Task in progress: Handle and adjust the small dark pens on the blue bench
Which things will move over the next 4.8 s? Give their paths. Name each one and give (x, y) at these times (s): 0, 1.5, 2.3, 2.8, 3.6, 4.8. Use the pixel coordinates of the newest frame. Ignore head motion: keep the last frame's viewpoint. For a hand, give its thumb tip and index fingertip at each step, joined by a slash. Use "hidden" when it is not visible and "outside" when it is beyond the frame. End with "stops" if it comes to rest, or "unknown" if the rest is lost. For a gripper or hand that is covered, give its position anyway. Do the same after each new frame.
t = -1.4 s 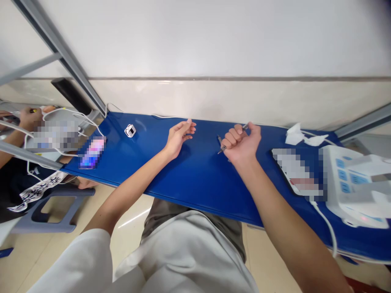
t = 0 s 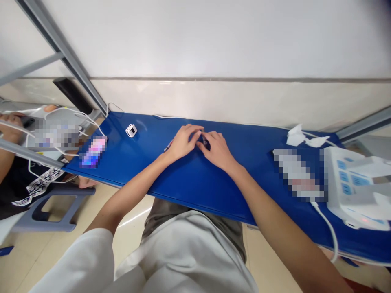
dark click pen: (205, 141) (220, 134) (204, 141) (202, 140) (205, 137) (203, 136)
left hand: (202, 131)/(205, 130) (188, 142)/(199, 141) (203, 128)/(208, 127) (202, 127)/(194, 132) (203, 128)/(203, 127) (204, 130)/(197, 134)
right hand: (198, 141)/(199, 136) (220, 121)/(220, 128) (203, 131)/(202, 141) (196, 137)/(197, 146) (199, 135)/(199, 143) (196, 138)/(203, 145)

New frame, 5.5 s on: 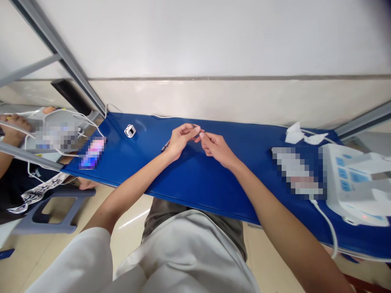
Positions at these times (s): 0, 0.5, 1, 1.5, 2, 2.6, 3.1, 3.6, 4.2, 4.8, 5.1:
dark click pen: (202, 133) (202, 134) (203, 131) (203, 134) (206, 135) (208, 139) (206, 137) (207, 139) (204, 134) stops
left hand: (201, 128)/(198, 131) (200, 126)/(193, 132) (202, 129)/(199, 131) (201, 127)/(194, 132) (190, 116)/(187, 122) (187, 114)/(185, 118) (190, 116)/(188, 119) (185, 113)/(185, 115) (202, 127)/(199, 130) stops
right hand: (200, 132)/(198, 142) (198, 135)/(201, 142) (201, 132)/(201, 142) (200, 136)/(203, 142) (203, 135)/(201, 134) (202, 135)/(202, 136) (201, 135)/(202, 137) (201, 135)/(203, 141) (201, 136)/(202, 140) (202, 135)/(204, 139) (201, 135)/(204, 138)

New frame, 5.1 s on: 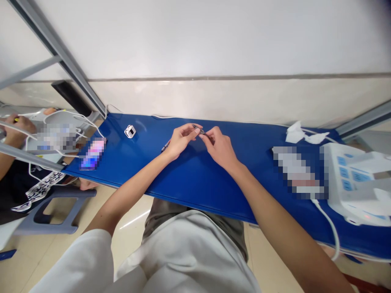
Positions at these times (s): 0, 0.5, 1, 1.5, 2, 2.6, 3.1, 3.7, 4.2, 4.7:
dark click pen: (203, 133) (203, 133) (203, 133) (203, 134) (203, 132) (215, 125) (220, 127) (232, 138) stops
left hand: (203, 128)/(201, 131) (202, 128)/(201, 131) (201, 128)/(200, 132) (201, 128)/(199, 131) (201, 128)/(199, 131) (200, 127)/(199, 127) (208, 135)/(206, 134) (200, 124)/(204, 133) (185, 116)/(193, 125) (185, 115)/(191, 125)
right hand: (201, 135)/(204, 137) (201, 135)/(204, 139) (201, 135)/(203, 138) (201, 135)/(203, 136) (203, 134)/(202, 140) (218, 121)/(217, 125) (226, 118)/(224, 127) (254, 110)/(240, 132) (253, 115)/(243, 134) (250, 115)/(245, 132)

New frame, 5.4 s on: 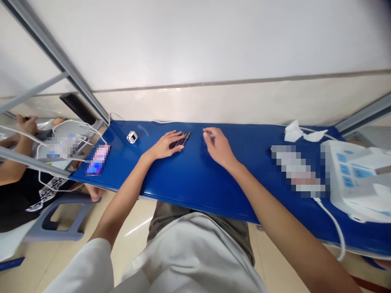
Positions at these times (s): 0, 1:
left hand: (183, 147)/(186, 136) (195, 157)/(199, 138)
right hand: (205, 132)/(202, 132) (191, 147)/(192, 146)

